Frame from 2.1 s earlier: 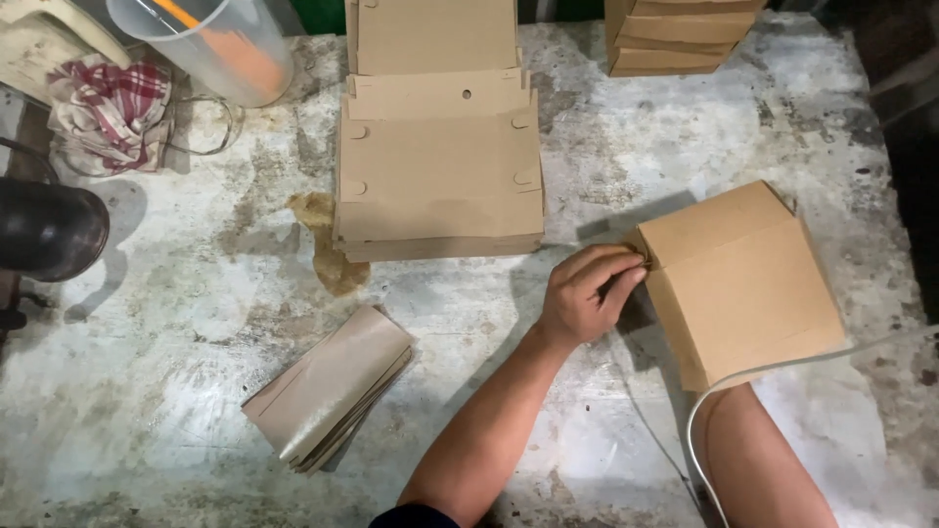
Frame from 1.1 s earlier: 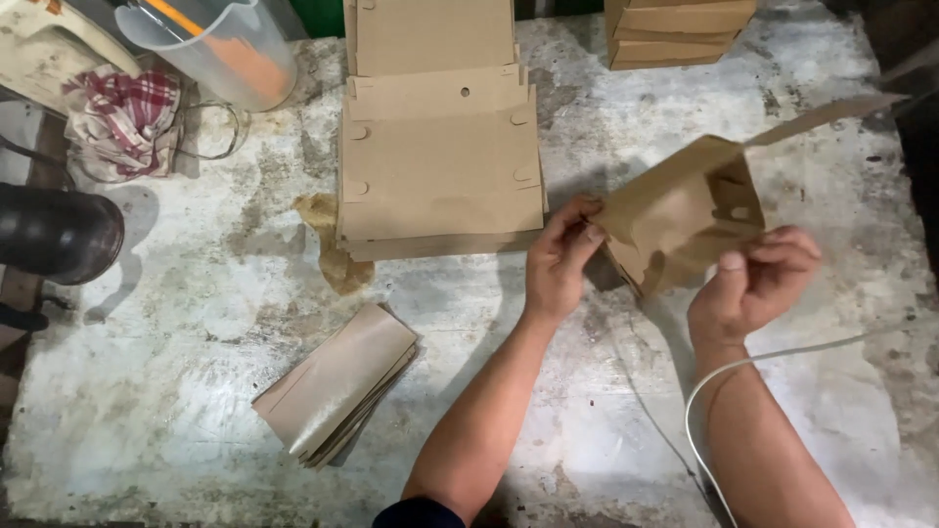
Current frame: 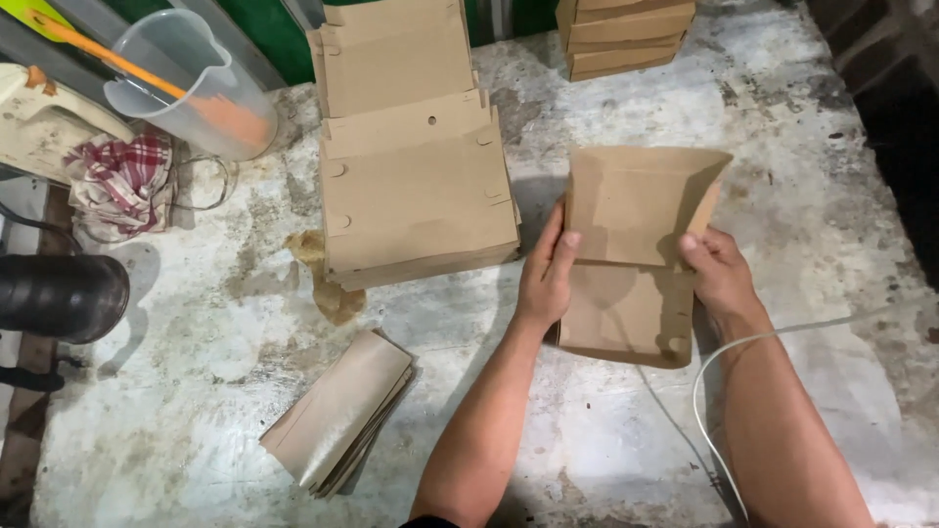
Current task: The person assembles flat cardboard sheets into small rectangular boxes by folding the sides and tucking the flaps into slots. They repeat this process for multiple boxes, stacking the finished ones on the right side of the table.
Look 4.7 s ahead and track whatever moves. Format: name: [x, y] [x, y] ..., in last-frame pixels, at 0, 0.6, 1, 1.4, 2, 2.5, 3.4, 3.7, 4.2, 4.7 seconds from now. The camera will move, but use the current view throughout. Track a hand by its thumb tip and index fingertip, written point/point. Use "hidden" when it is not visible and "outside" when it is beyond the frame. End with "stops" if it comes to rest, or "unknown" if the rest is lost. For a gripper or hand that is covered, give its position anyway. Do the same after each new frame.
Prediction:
brown cardboard box: [634, 257] [657, 260] [632, 261] [579, 272] [596, 284] [588, 297] [571, 302] [595, 361] [492, 488] [608, 509]
left hand: [576, 235]/[569, 198] [581, 248]/[582, 225] [576, 246]/[555, 208] [679, 246]/[659, 244] [627, 294]/[627, 292] [625, 310]/[631, 306] [628, 329]/[629, 306] [622, 341]/[629, 342] [613, 451]/[598, 449] [498, 522]/[450, 370]
right hand: [678, 236]/[672, 234] [756, 219]/[776, 212] [710, 225]/[722, 214] [666, 272]/[679, 258] [636, 296]/[641, 292] [632, 300]/[640, 295] [631, 308]/[638, 305] [632, 349]/[659, 316] [615, 441]/[620, 387] [698, 382]/[685, 360]

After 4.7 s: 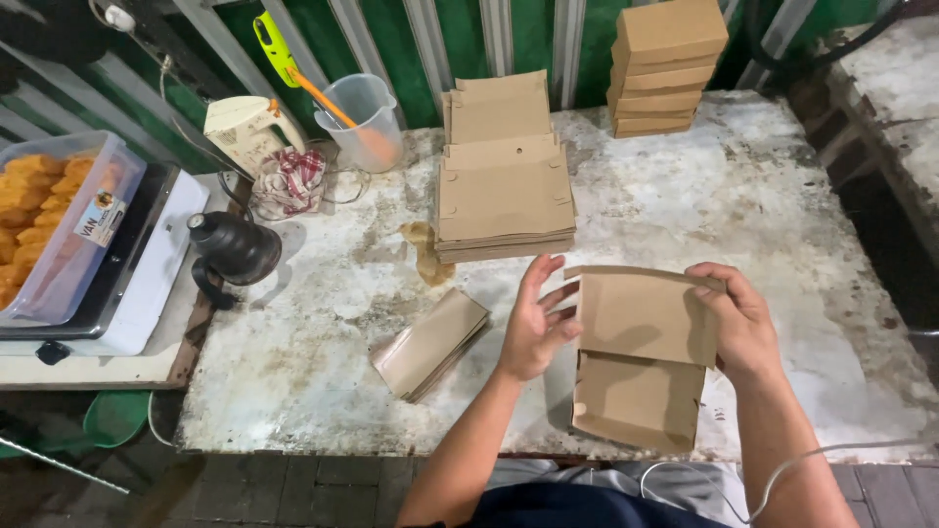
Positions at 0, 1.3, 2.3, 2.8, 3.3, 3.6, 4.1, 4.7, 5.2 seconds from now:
brown cardboard box: [643, 355] [631, 282] [633, 305] [631, 306] [678, 283] [640, 338] [596, 293] [648, 295] [653, 300]
left hand: [580, 326]/[551, 258] [618, 288]/[622, 284] [624, 271]/[625, 272] [627, 276]/[629, 275] [637, 319]/[644, 270] [645, 325]/[643, 293] [514, 258]/[510, 252] [568, 322]/[559, 299] [564, 311]/[555, 290]
right hand: [703, 290]/[695, 277] [643, 284]/[650, 287] [640, 282]/[642, 288] [634, 282]/[641, 286] [630, 300]/[641, 298] [631, 305]/[635, 307] [678, 334]/[726, 277] [722, 280]/[705, 277] [718, 305]/[705, 276]

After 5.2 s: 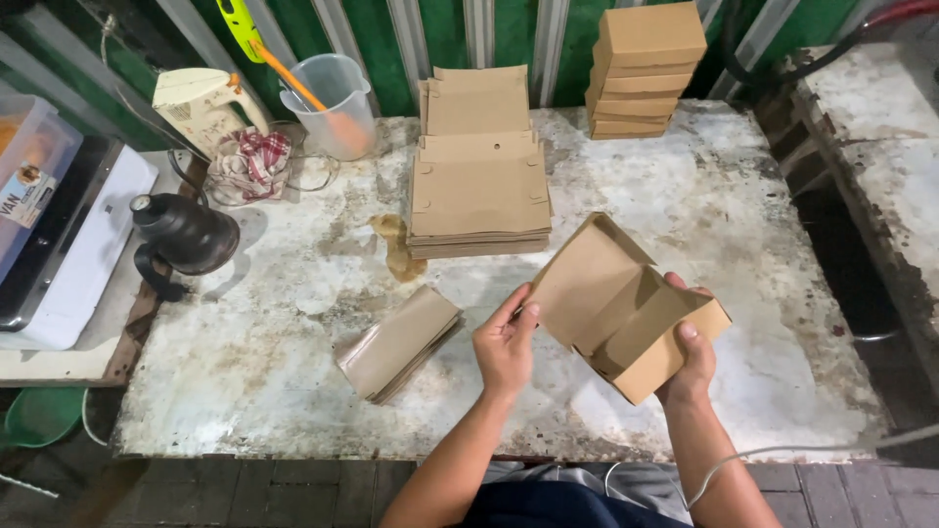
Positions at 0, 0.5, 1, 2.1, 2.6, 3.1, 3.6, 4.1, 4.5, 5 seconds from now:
brown cardboard box: [628, 308] [638, 327] [610, 291] [672, 132] [677, 8] [669, 14] stops
brown cardboard box blank: [478, 157] [478, 157] [478, 157] [478, 157] [478, 157] [478, 157] [478, 157] [479, 163] [548, 175] [636, 240]
stack of glossy brown paper liners: [399, 343] [399, 343] [399, 343] [399, 343] [399, 343] [399, 343] [399, 343] [399, 343] [401, 340] [355, 329]
left hand: [537, 314]/[528, 293] [595, 371]/[600, 355] [576, 331]/[577, 309] [565, 422]/[556, 387] unknown
right hand: [689, 314]/[676, 284] [658, 320]/[681, 285] [599, 361]/[605, 329] [689, 155]/[667, 160] [716, 32]/[722, 74] [658, 74]/[660, 84] [529, 204]/[558, 210] [546, 191]/[549, 194] [620, 208]/[631, 208] [700, 285]/[712, 275]

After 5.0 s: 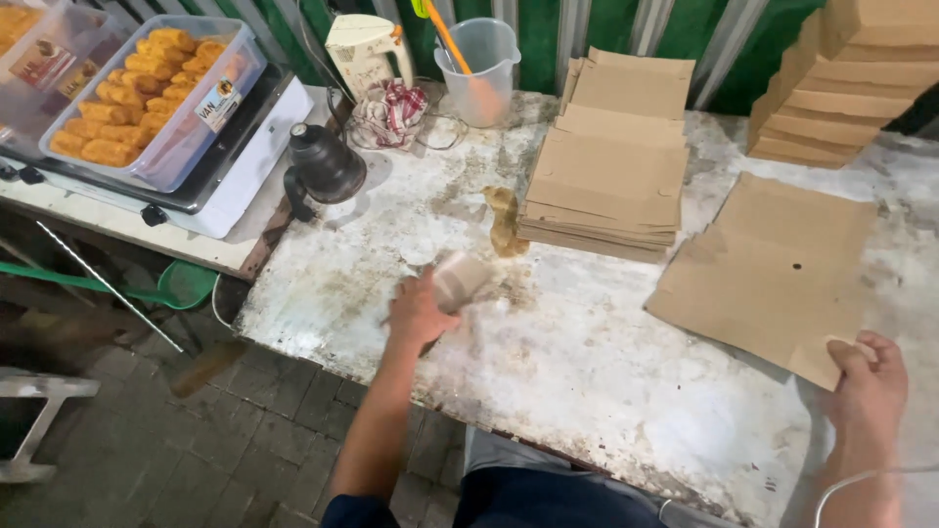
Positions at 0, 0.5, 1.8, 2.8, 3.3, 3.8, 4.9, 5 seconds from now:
brown cardboard box blank: [770, 274] [782, 287] [576, 276] [576, 270] [573, 271] [569, 272] [589, 285] [596, 285]
stack of glossy brown paper liners: [448, 286] [379, 303] stops
left hand: [458, 321]/[429, 267] [490, 302]/[473, 266] [643, 381]/[635, 381] [599, 329]/[600, 334] [622, 351]/[616, 332] [623, 339]/[627, 329] [569, 373]/[563, 371] [573, 373]/[570, 374]
right hand: [836, 344]/[856, 338] [836, 355]/[847, 359] [638, 338]/[644, 343] [618, 338]/[623, 346] [617, 342]/[619, 349] [620, 343]/[630, 345] [598, 394]/[593, 385] [598, 397]/[591, 387]

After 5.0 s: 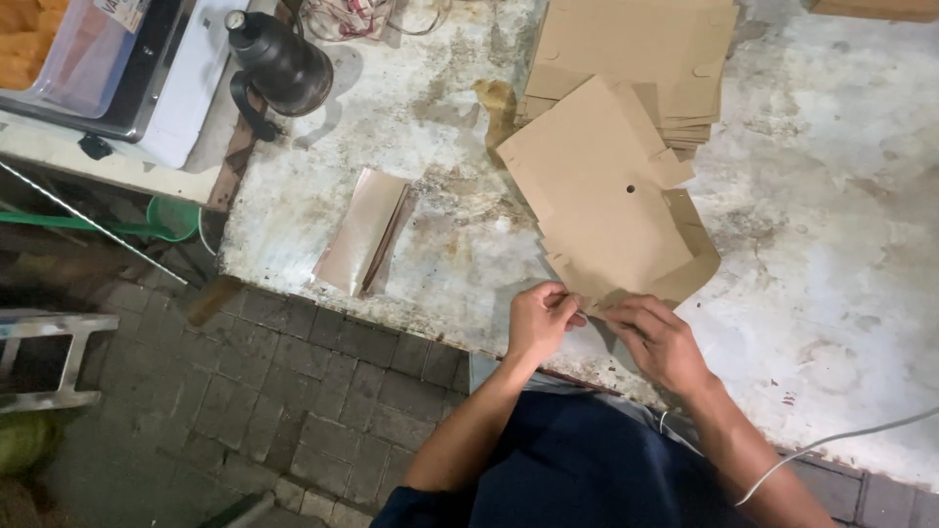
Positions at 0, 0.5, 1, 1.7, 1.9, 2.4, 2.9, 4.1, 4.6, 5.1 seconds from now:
brown cardboard box blank: [609, 198] [651, 175] [658, 170] [655, 172] [629, 175] [629, 177] [689, 211] [647, 177] [652, 191] [626, 244]
left hand: [581, 299]/[578, 298] [609, 297]/[607, 290] [609, 288]/[609, 281] [625, 295]/[617, 295] [624, 288]/[593, 273] [619, 303]/[610, 286] [621, 313]/[599, 296] [729, 235]/[700, 217] [703, 221]/[703, 217] [647, 256]/[635, 274]
right hand: [608, 325]/[601, 315] [639, 293]/[641, 298] [625, 300]/[626, 287] [622, 303]/[620, 280] [624, 303]/[618, 278] [622, 295]/[628, 297] [621, 296]/[627, 290] [693, 243]/[707, 228] [715, 236]/[709, 244] [703, 237]/[700, 245]

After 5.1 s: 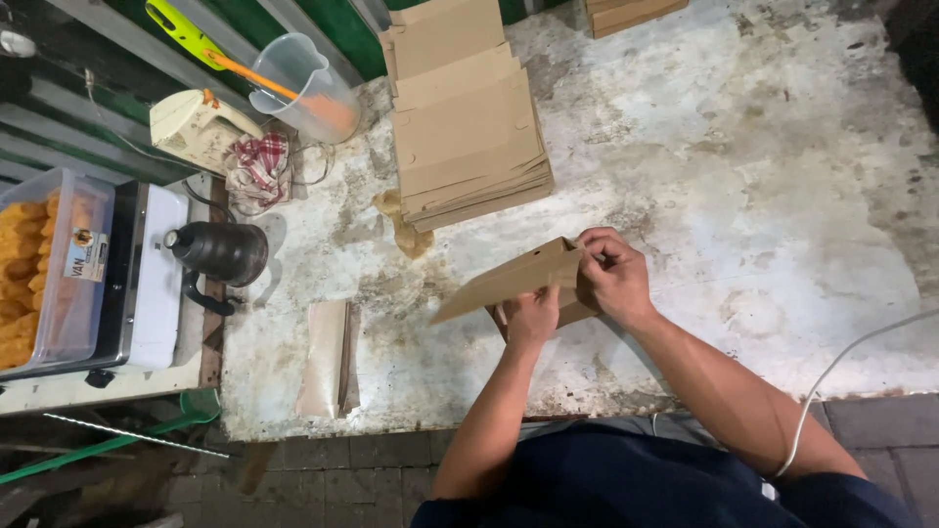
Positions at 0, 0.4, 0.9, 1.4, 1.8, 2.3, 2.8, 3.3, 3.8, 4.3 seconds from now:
brown cardboard box blank: [528, 282] [528, 285] [531, 284] [530, 283] [528, 286] [537, 280] [529, 280] [518, 273] [518, 248] [564, 253]
left hand: [553, 283]/[555, 300] [555, 270]/[544, 291] [561, 270]/[552, 288] [565, 272]/[552, 286] [566, 273]/[555, 291] [567, 257]/[568, 268] [555, 262]/[558, 261] [572, 262]/[579, 251] [498, 288]/[473, 292] [503, 306]/[506, 299]
right hand: [579, 253]/[580, 260] [576, 255]/[579, 262] [585, 257]/[584, 260] [579, 257]/[582, 262] [576, 258]/[579, 263] [585, 242]/[577, 260] [560, 266]/[569, 261] [574, 250]/[574, 246] [609, 240]/[621, 245] [562, 270]/[552, 278]

